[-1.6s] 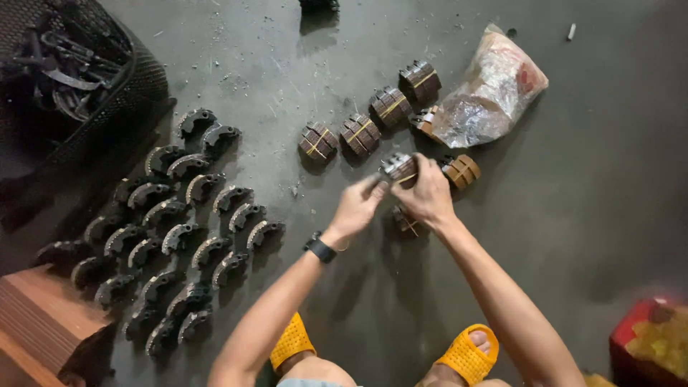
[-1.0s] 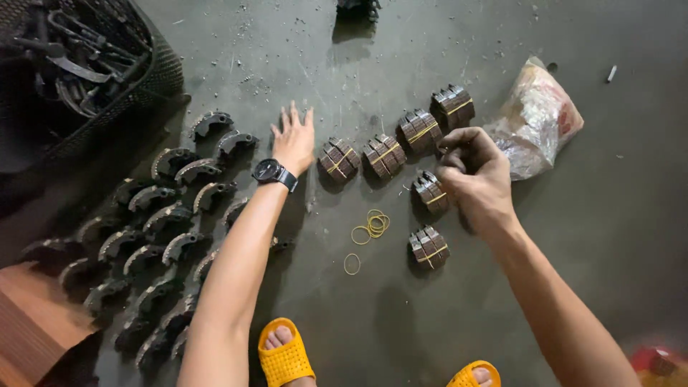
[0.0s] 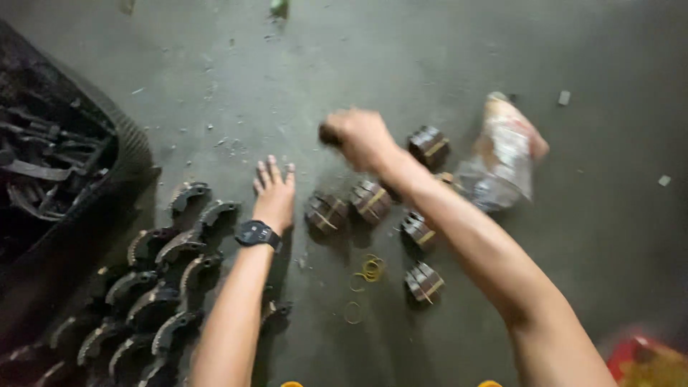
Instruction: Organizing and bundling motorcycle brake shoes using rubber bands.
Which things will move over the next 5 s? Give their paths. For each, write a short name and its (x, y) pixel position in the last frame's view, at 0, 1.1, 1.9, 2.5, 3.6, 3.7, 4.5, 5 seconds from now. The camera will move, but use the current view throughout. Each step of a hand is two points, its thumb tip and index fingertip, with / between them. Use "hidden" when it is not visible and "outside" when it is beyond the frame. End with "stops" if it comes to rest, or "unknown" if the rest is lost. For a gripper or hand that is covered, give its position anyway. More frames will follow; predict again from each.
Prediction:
stack of dark brake shoes: (332, 134) (340, 334) (345, 291) (366, 279) (369, 280) (360, 282) (364, 278) (358, 263)
yellow rubber band: (373, 264) (373, 264) (373, 264) (373, 272) (389, 291) (393, 298) (378, 275) (372, 297)
left hand: (283, 208)/(288, 166) (334, 332)/(355, 316) (355, 289)/(358, 283) (366, 287)/(361, 266) (384, 297)/(387, 282) (374, 298)/(378, 286) (358, 266)/(366, 264) (367, 277)/(367, 262)
right hand: (333, 142)/(331, 138) (386, 288)/(382, 278) (396, 284)/(393, 273) (387, 275)/(389, 270) (407, 300)/(406, 281) (426, 313)/(412, 293) (407, 311)/(380, 304) (435, 320)/(407, 299)

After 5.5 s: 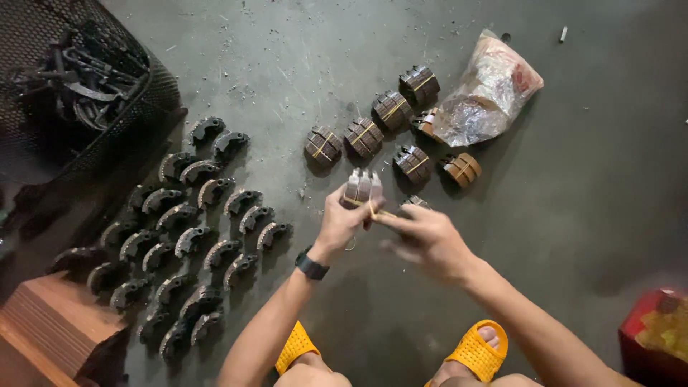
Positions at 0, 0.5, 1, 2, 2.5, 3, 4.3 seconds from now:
stack of dark brake shoes: (362, 191) (396, 233) (400, 141) (413, 158) stops
yellow rubber band: (363, 205) (382, 176) (403, 143) (417, 163) stops
small bunch of yellow rubber bands: (362, 207) (362, 207) (362, 207) (362, 207) (354, 212) (381, 201) hidden
left hand: (377, 206)/(373, 195) (394, 247)/(408, 244) (401, 151)/(405, 146) (362, 200)/(356, 188) (345, 210)/(343, 204) (344, 234)/(345, 230) (377, 205)/(377, 180)
right hand: (390, 252)/(378, 218) (391, 230)/(385, 218) (399, 172)/(412, 131) (412, 173)/(431, 143) (369, 198)/(370, 191) (381, 200)/(386, 195) (484, 127)/(485, 122)

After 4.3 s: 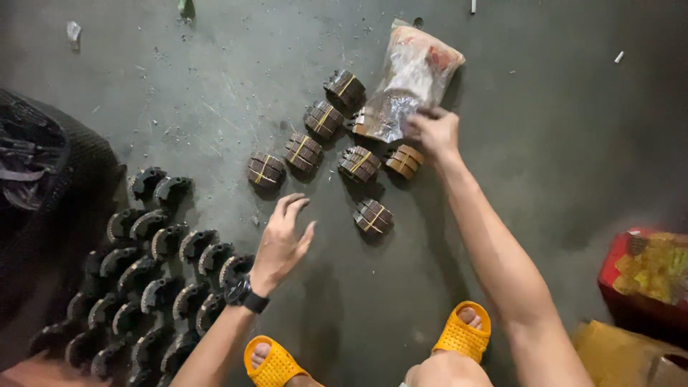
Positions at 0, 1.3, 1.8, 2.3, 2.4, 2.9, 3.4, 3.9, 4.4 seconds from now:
banded bundle of dark brake shoes: (364, 161) (364, 161) (364, 161) (364, 161) (364, 161) (356, 160) (356, 164) (302, 253) (297, 254)
stack of dark brake shoes: (354, 166) (354, 166) (354, 166) (354, 166) (354, 166) (349, 165) (350, 170) (296, 261) (286, 265)
clear plastic bag of rubber bands: (411, 82) (235, 150) (239, 176) (205, 164) (219, 176) (258, 224) (259, 230) (284, 203) (266, 216)
yellow rubber band: (356, 167) (356, 167) (356, 167) (356, 167) (356, 167) (338, 195) (318, 225) (296, 258) (285, 266)
left hand: (312, 224)/(305, 199) (252, 164)/(249, 148) (262, 212)/(245, 177) (198, 207)/(203, 202) (207, 213)/(212, 213) (256, 253)/(249, 241) (271, 253)/(297, 241) (282, 237)/(298, 229) (266, 248)/(288, 235)
right hand: (410, 118)/(412, 112) (255, 99)/(238, 53) (289, 166)/(299, 156) (378, 123)/(381, 107) (392, 138)/(397, 121) (347, 181)/(359, 137) (351, 185)/(355, 146) (307, 276)/(300, 221) (368, 231)/(374, 195)

